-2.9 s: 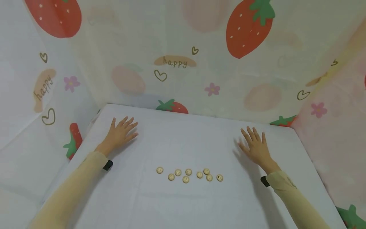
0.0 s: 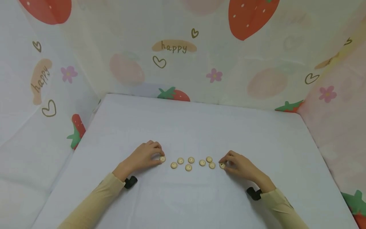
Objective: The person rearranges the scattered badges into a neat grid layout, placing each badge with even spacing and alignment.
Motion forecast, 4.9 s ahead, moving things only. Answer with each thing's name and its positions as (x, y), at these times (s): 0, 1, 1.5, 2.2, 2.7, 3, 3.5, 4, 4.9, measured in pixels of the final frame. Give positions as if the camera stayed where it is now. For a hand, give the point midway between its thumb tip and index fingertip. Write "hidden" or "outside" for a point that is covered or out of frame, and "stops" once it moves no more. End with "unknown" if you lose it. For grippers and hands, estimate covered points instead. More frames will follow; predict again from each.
round gold badge: (162, 159) (166, 148) (169, 137) (171, 128) (172, 125) stops
left hand: (162, 157) (166, 146) (168, 136) (171, 127) (171, 123) stops

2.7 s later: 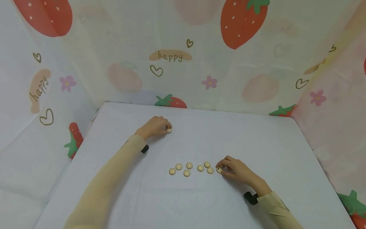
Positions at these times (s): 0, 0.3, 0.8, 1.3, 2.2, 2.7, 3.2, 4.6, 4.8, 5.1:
left hand: (169, 129) (169, 128) (171, 128) (171, 127) (170, 127) (170, 127) (168, 127) (172, 142) (173, 146) (173, 153)

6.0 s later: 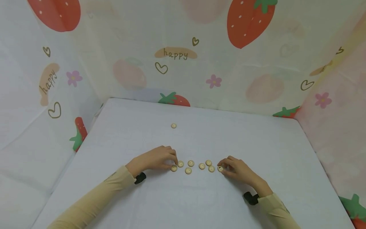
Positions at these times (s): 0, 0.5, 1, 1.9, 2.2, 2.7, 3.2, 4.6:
round gold badge: (174, 168) (174, 169) (174, 169) (175, 170) (173, 170) (173, 167) (174, 159) (183, 134)
left hand: (173, 163) (173, 166) (174, 166) (175, 167) (174, 167) (173, 164) (175, 157) (182, 134)

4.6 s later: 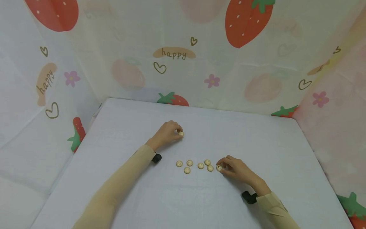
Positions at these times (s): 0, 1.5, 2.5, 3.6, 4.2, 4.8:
round gold badge: (181, 134) (185, 128) stops
left hand: (181, 133) (184, 127) (183, 126) (182, 126) (181, 139) (178, 149)

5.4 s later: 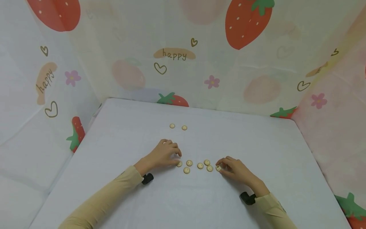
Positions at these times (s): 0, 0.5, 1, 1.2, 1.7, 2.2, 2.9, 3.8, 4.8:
round gold badge: (179, 163) (179, 163) (179, 163) (179, 163) (179, 162) (179, 159) (184, 154) (189, 143) (194, 134)
left hand: (178, 156) (177, 160) (177, 161) (177, 160) (176, 159) (177, 156) (182, 150) (187, 140) (191, 131)

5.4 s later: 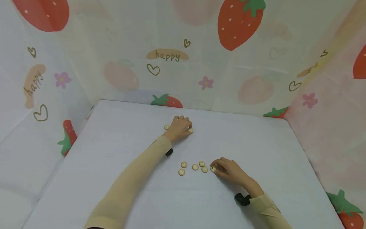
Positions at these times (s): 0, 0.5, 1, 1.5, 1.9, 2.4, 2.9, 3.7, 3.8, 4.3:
left hand: (188, 128) (189, 128) (189, 128) (189, 128) (188, 128) (187, 134) (187, 141) (185, 156) (184, 157) (184, 162)

